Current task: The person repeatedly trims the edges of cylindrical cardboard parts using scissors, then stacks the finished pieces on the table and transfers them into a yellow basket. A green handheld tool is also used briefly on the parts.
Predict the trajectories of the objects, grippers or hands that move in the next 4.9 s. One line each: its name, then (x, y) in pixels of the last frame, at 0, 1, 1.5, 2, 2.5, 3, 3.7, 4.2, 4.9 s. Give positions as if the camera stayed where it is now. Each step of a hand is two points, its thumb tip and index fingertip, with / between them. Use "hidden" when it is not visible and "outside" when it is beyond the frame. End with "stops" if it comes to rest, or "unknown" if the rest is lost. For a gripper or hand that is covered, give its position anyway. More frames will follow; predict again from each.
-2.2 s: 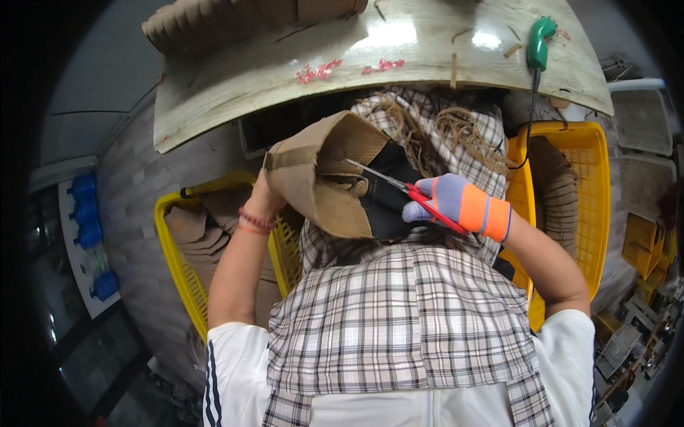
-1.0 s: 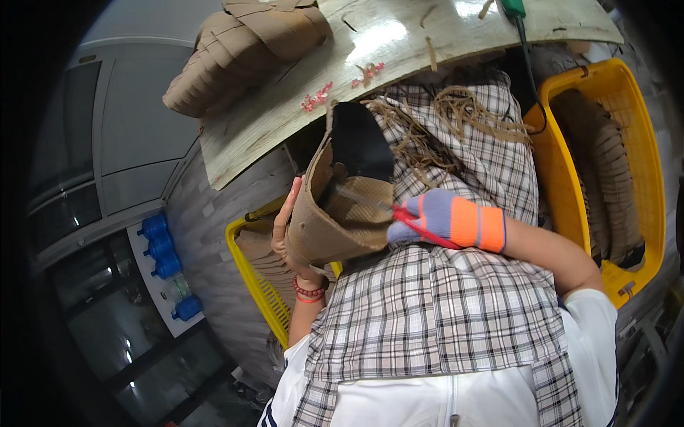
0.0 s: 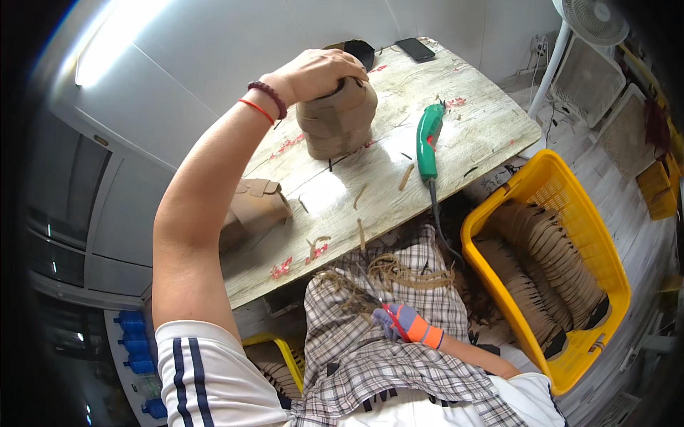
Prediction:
red-handled scissors: (385, 307) (340, 68) (388, 49) (369, 239) (374, 304) (372, 310) (369, 311) (361, 313) (362, 315)
tan shoe upper with black toe lining: (338, 101) (266, 107) (280, 97) (238, 131) hidden hidden hidden hidden hidden
tan shoe upper with black toe lining: (355, 51) (321, 75) (343, 65) (249, 298) (314, 345) stops
left hand: (329, 74)/(361, 74) (268, 86)/(272, 84) (271, 80)/(277, 60) (299, 250)/(302, 227) (303, 343)/(311, 333) stops
right hand: (380, 317)/(376, 316) (328, 83)/(339, 78) (373, 64)/(381, 61) (342, 277)/(355, 259) (385, 311)/(380, 295) (385, 313)/(381, 299) (380, 313)/(374, 301) (373, 317)/(366, 304) (373, 319)/(369, 304)

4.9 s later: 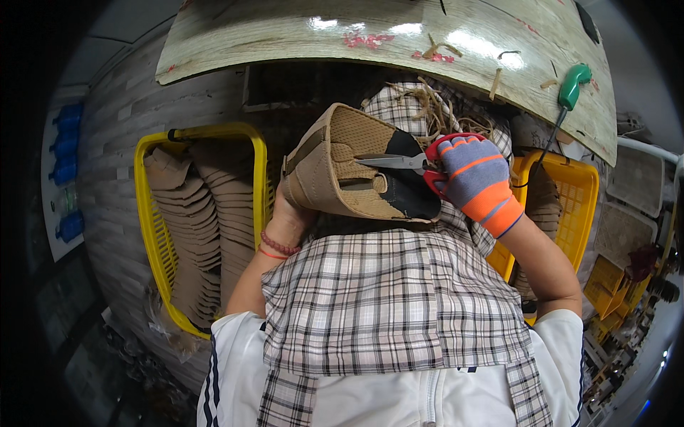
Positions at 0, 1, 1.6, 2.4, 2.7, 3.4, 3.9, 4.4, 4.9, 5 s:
red-handled scissors: (421, 162) (410, 162) (428, 158) (412, 208) (407, 209) (377, 191) (394, 181) (416, 190) (407, 192) (406, 193)
tan shoe upper with black toe lining: (355, 167) (354, 169) (344, 172) (345, 186) (344, 186) stops
left hand: (306, 157)/(315, 151) (307, 158)/(316, 152) (286, 156)/(293, 145) (313, 207)/(311, 183) (314, 207)/(311, 184) (307, 205)/(309, 194) (307, 204)/(308, 194) (314, 211)/(317, 192) stops
right hand: (432, 175)/(441, 156) (426, 175)/(431, 153) (435, 175)/(442, 155) (425, 216)/(430, 200) (421, 215)/(425, 200) (389, 198)/(394, 180) (412, 194)/(416, 178) (426, 203)/(432, 179) (415, 222)/(433, 192) (412, 229)/(431, 190)

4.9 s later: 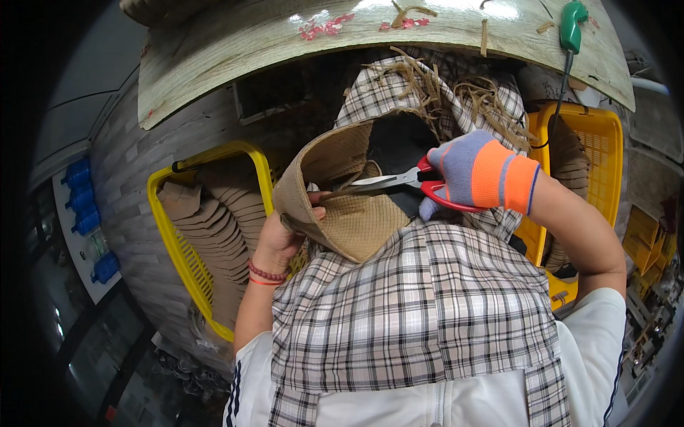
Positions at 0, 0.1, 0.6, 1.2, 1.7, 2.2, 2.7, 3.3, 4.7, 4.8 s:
red-handled scissors: (411, 177) (411, 179) (386, 182) (426, 174) (399, 154) (393, 162) (361, 193) (325, 171) (593, 8) (588, 4)
tan shoe upper with black toe lining: (344, 186) (345, 185) (340, 185) (346, 176) (340, 173) (339, 169) (352, 151) (357, 157) hidden hidden
left hand: (319, 213)/(323, 193) (318, 211)/(323, 193) (318, 210)/(319, 196) (294, 176)/(296, 179) (291, 160)/(295, 144) (284, 157)/(287, 154) (294, 132)/(315, 120) (302, 132)/(320, 118) unknown
right hand: (425, 209)/(441, 171) (422, 217)/(439, 169) (393, 221)/(420, 180) (422, 203)/(454, 187) (386, 175)/(431, 185) (369, 194)/(416, 178) (438, 138)/(436, 203) (419, 157)/(436, 185) (510, 19)/(518, 23) (508, 14)/(516, 17)

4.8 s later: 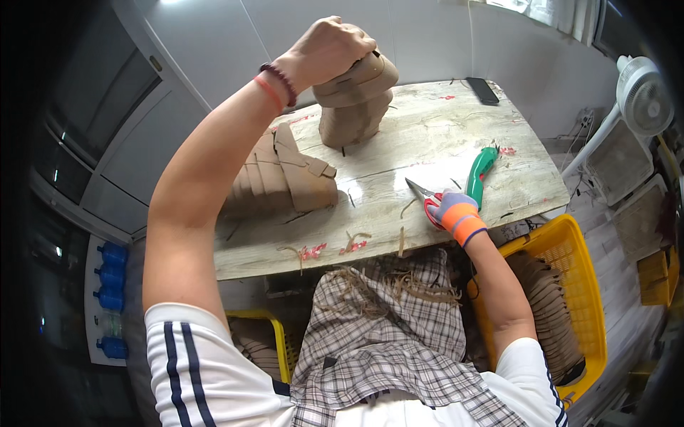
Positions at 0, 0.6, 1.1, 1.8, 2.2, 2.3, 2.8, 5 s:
red-handled scissors: (429, 197) (413, 161) (413, 161) (413, 161) (413, 161) (413, 161) (413, 161) (399, 299)
tan shoe upper with black toe lining: (359, 77) (362, 88) (350, 97) (336, 81) (355, 104) (360, 109) (362, 118) hidden
stack of nested tan shoe uppers: (351, 125) (351, 125) (344, 115) (323, 100) (343, 93) (349, 93) (341, 89) hidden
tan shoe upper with black toe lining and heel tab: (309, 180) (309, 180) (309, 180) (309, 180) (309, 180) (309, 180) (309, 180) (325, 308)
left hand: (344, 52)/(358, 49) (367, 67)/(377, 67) (361, 68)/(369, 66) (392, 81)/(361, 89) (373, 146)/(350, 150) (373, 157)/(352, 159) (353, 148)/(352, 152) (293, 314)/(300, 303)
right hand: (429, 206)/(440, 202) (415, 154)/(411, 147) (385, 114)/(383, 127) (402, 95)/(387, 110) (392, 113)/(375, 119) (391, 114)/(375, 117) (404, 137)/(406, 132) (398, 313)/(392, 303)

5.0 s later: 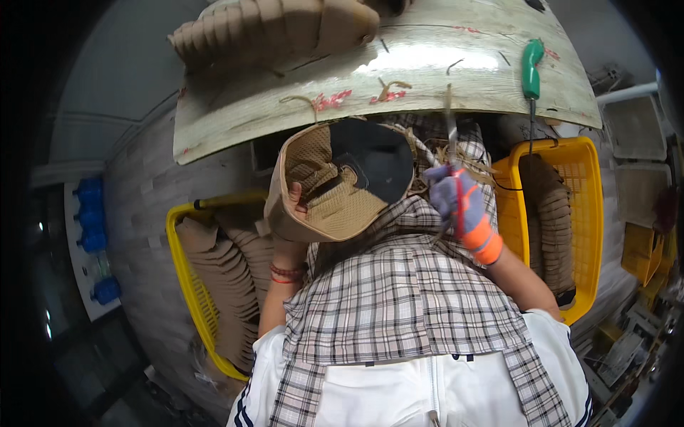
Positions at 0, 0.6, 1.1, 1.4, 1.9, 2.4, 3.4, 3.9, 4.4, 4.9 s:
red-handled scissors: (453, 165) (404, 188) (414, 184) (393, 186) (400, 185) (403, 180) (434, 183) (401, 235) (409, 230) (403, 232)
tan shoe upper with black toe lining and heel tab: (337, 179) (342, 207) (342, 206) (345, 205) (349, 207) (349, 207) (346, 210) (345, 220) stops
left hand: (297, 189)/(304, 176) (322, 204)/(318, 194) (319, 201)/(319, 192) (314, 198)/(316, 188) (312, 203)/(314, 196) (312, 204)/(314, 196) (317, 209)/(314, 197) (312, 239)/(311, 224) (317, 242)/(312, 224) (314, 243)/(309, 230)
right hand: (439, 186)/(430, 174) (419, 196)/(417, 178) (428, 196)/(428, 177) (407, 194)/(406, 175) (413, 191)/(413, 175) (413, 189)/(415, 172) (439, 200)/(442, 181) (418, 247)/(421, 227) (423, 238)/(427, 222) (419, 236)/(421, 222)

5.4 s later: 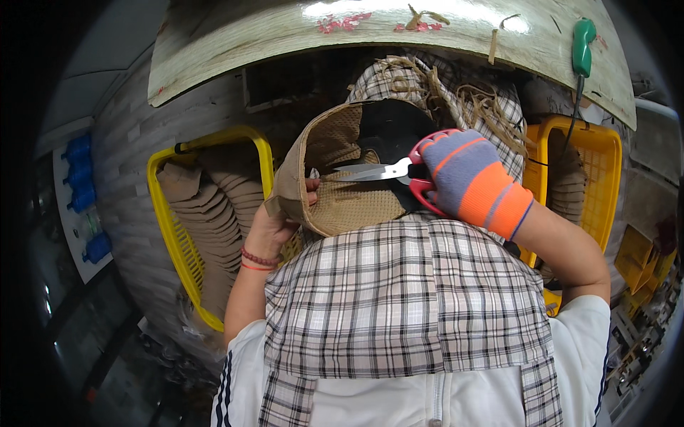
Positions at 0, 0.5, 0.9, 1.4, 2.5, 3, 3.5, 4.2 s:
red-handled scissors: (401, 170) (370, 171) (384, 169) (391, 161) (410, 171) (380, 174) (395, 173) (412, 148)
tan shoe upper with black toe lining and heel tab: (347, 168) (342, 168) (343, 166) (344, 165) (349, 171) (344, 172) (344, 172) (353, 153)
left hand: (307, 195)/(309, 183) (308, 196)/(309, 184) (309, 194)/(310, 180) (309, 194)/(313, 184) (306, 191)/(313, 177) (308, 195)/(310, 178) (303, 190)/(307, 172) (304, 142)/(312, 122)
right hand: (419, 181)/(421, 162) (394, 179)/(400, 164) (404, 177)/(402, 154) (407, 172)/(414, 151) (419, 204)/(437, 165) (390, 206)/(410, 170) (402, 203)/(430, 183) (416, 138)/(435, 190)

